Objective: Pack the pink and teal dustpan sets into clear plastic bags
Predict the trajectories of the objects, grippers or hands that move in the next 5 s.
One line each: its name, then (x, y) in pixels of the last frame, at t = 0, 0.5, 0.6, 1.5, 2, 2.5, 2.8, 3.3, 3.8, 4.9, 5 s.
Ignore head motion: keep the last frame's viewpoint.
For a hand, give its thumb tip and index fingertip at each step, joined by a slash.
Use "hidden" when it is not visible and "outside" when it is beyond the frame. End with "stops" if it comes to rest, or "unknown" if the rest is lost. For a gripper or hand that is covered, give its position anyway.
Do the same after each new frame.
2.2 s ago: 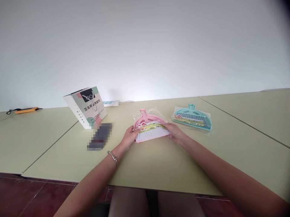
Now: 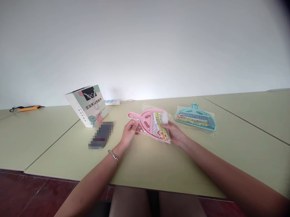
pink dustpan: (152, 124) (153, 130) (154, 131) (171, 113) (154, 126) (154, 132) (157, 132) (147, 136) (130, 123) (126, 121) (125, 121)
pink brush with white bristles: (149, 122) (151, 129) (152, 130) (168, 110) (151, 124) (154, 129) (155, 131) (153, 133) (161, 123) (152, 130) (151, 131)
clear plastic bag: (151, 121) (149, 128) (150, 130) (125, 115) (120, 112) stops
colorful paper label: (161, 127) (166, 131) (166, 131) (181, 113) (165, 125) (170, 129) (174, 132) (183, 138) stops
left hand: (140, 121)/(138, 126) (136, 122)/(136, 123) (141, 128)/(139, 129) (120, 118)/(119, 121) (140, 124)/(141, 121) (141, 126)/(141, 120) (147, 128)/(145, 122) (147, 128)/(145, 122) (127, 117)/(125, 115) (125, 132)/(131, 130) (124, 132)/(131, 131)
right hand: (159, 125)/(160, 122) (161, 127)/(161, 124) (159, 127)/(161, 125) (178, 113)/(183, 112) (162, 125)/(159, 123) (156, 126)/(153, 120) (152, 128)/(152, 126) (151, 128)/(152, 126) (155, 127)/(157, 121) (156, 134)/(147, 133) (165, 123)/(156, 120)

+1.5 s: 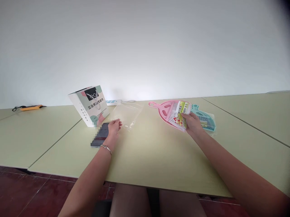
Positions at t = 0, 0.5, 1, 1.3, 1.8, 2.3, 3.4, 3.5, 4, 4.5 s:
pink dustpan: (171, 113) (155, 125) (156, 130) (158, 130) (150, 133) (133, 122) (128, 120) (127, 121) (127, 122) (128, 125)
pink brush with white bristles: (169, 111) (152, 124) (155, 129) (156, 131) (154, 133) (162, 123) (153, 130) stops
teal dustpan: (202, 119) (202, 119) (202, 119) (202, 119) (202, 119) (202, 119) (202, 119) (202, 119) (188, 117) (151, 128)
teal brush with blue bristles: (201, 117) (201, 117) (201, 117) (201, 117) (201, 117) (201, 117) (201, 117) (201, 117) (189, 114) (149, 125)
clear plastic bag: (203, 121) (203, 121) (203, 121) (203, 121) (203, 121) (203, 121) (203, 121) (203, 121) (187, 118) (153, 133)
colorful paper label: (181, 114) (165, 125) (170, 128) (174, 130) (183, 136) stops
colorful paper label: (202, 123) (202, 123) (202, 123) (202, 123) (202, 123) (202, 123) (202, 123) (202, 123) (186, 120) (155, 136)
left hand: (121, 119)/(121, 121) (141, 124)/(142, 121) (143, 126)/(143, 120) (148, 128)/(147, 122) (148, 128)/(147, 122) (129, 117)/(126, 115) (127, 132)/(132, 130) (126, 132)/(132, 131) (130, 126)/(133, 128) (141, 123)/(137, 116)
right hand: (178, 114)/(184, 113) (163, 126)/(160, 123) (157, 126)/(154, 121) (153, 128)/(153, 126) (152, 128)/(153, 127) (156, 127)/(158, 122) (156, 134)/(148, 133) (166, 124)/(157, 120) (197, 120)/(204, 121) (163, 117)/(166, 120)

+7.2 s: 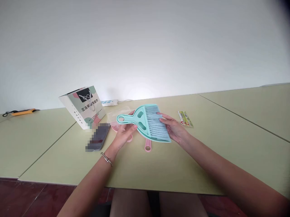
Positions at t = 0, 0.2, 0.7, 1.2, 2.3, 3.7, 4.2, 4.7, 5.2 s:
teal dustpan: (149, 123) (145, 123) (129, 117) (121, 122) (137, 136) (139, 143) (137, 144) (143, 144) (145, 146)
teal brush with blue bristles: (146, 122) (143, 121) (171, 112) (148, 127) (157, 121) (160, 120) (153, 129) (145, 139) (145, 140)
left hand: (138, 125)/(137, 115) (132, 122)/(132, 115) (125, 119)/(122, 115) (124, 119)/(117, 116) (123, 117)/(126, 111) (128, 119)/(133, 117) (129, 119)/(132, 118) (135, 122)/(137, 118) (142, 128)/(141, 121)
right hand: (159, 118)/(157, 114) (160, 116)/(161, 111) (162, 117)/(161, 116) (156, 130)/(146, 131) (160, 117)/(151, 120) (171, 109)/(172, 118) (160, 117)/(160, 124) (149, 127)/(148, 130) (148, 129)/(151, 122)

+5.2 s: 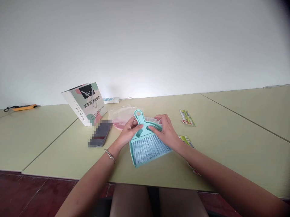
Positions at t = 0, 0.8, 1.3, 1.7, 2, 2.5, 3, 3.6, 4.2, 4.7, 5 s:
teal dustpan: (149, 142) (149, 142) (148, 140) (146, 135) (144, 134) (145, 135) (142, 121) (177, 109) (162, 119) (160, 119) (157, 123)
teal brush with blue bristles: (147, 137) (147, 137) (146, 136) (144, 131) (142, 130) (143, 129) (139, 118) (174, 105) (159, 116) (158, 117) (154, 121)
clear plastic bag: (125, 115) (125, 115) (125, 115) (125, 115) (125, 115) (125, 115) (125, 115) (125, 115) (124, 114) (138, 105) (129, 110)
colorful paper label: (189, 148) (189, 148) (191, 155) (219, 144) (151, 143) (146, 139) (142, 121) (177, 106) (163, 116) (164, 115) (159, 119)
left hand: (145, 125)/(143, 118) (144, 125)/(142, 120) (143, 124)/(140, 120) (139, 121)/(135, 117) (139, 118)/(133, 112) (146, 134)/(132, 114) (141, 122)/(127, 112) (137, 127)/(136, 129) (133, 124)/(130, 119) (141, 125)/(145, 116) (136, 121)/(135, 115)
right hand: (150, 126)/(153, 120) (158, 120)/(157, 121) (179, 142)/(185, 138) (190, 118)/(190, 121) (150, 127)/(156, 129) (150, 126)/(156, 130) (157, 119)/(166, 114) (174, 108)/(176, 104) (162, 117)/(161, 113) (161, 117)/(158, 115) (158, 120)/(154, 117)

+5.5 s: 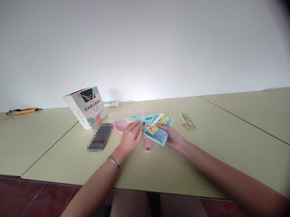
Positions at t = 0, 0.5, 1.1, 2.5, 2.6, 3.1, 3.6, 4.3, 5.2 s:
teal dustpan: (157, 127) (156, 124) (154, 125) (158, 123) (156, 123) (153, 122) (150, 118) (148, 120) (144, 117)
teal brush with blue bristles: (154, 125) (153, 121) (151, 121) (155, 119) (153, 119) (150, 118) (149, 115) (148, 118) (143, 113)
clear plastic bag: (132, 116) (142, 114) (147, 109) (154, 113) (153, 112) (152, 118) (150, 116) (147, 119) (144, 118)
colorful paper label: (157, 124) (158, 123) (156, 124) (159, 123) (156, 121) (150, 120) (149, 118) (149, 119) (144, 117)
left hand: (141, 128)/(145, 123) (147, 134)/(153, 128) (139, 121)/(132, 115) (151, 130)/(142, 121) (149, 128)/(140, 120) (139, 122)/(136, 119) (140, 124)/(133, 115) (134, 124)/(132, 119) (132, 120)/(131, 125)
right hand: (156, 125)/(154, 123) (156, 123)/(154, 121) (156, 124)/(153, 122) (159, 122)/(156, 121) (156, 122)/(153, 120) (160, 122)/(157, 118) (159, 124)/(157, 121) (161, 127)/(158, 122) (161, 121)/(155, 119)

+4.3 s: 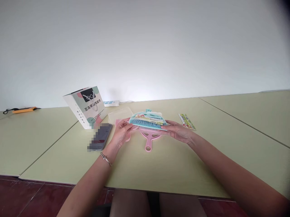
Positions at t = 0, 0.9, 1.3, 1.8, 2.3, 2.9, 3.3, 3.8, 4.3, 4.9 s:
pink dustpan: (122, 125) (122, 125) (122, 125) (122, 125) (122, 125) (126, 124) (177, 152) (168, 124) (169, 120) (169, 116)
pink brush with white bristles: (150, 135) (150, 135) (150, 135) (150, 135) (150, 135) (150, 135) (150, 135) (150, 135) (146, 139) (143, 139)
teal dustpan: (148, 121) (144, 117) (151, 117) (177, 108) (180, 119) (181, 121) stops
teal brush with blue bristles: (148, 118) (143, 114) (150, 114) (175, 105) (179, 117) stops
clear plastic bag: (148, 119) (144, 118) (152, 117) (180, 109) (182, 120) (184, 128) stops
colorful paper label: (149, 119) (144, 117) (152, 117) (178, 109) (181, 119) (181, 122) stops
left hand: (134, 124)/(132, 119) (133, 120)/(131, 125) (138, 123)/(136, 118) (136, 127)/(139, 125) (143, 133)/(144, 135) (122, 131)/(127, 130) (147, 139)/(148, 144) (142, 129)/(143, 121) (152, 152)/(153, 147) (132, 125)/(138, 121)
right hand: (161, 127)/(157, 122) (161, 121)/(155, 119) (163, 118)/(163, 119) (189, 110)/(191, 111) (193, 120)/(194, 121) (191, 116)/(196, 112) (182, 108)/(172, 115) (173, 119)/(172, 117) (176, 116)/(175, 116) (178, 113)/(178, 113)

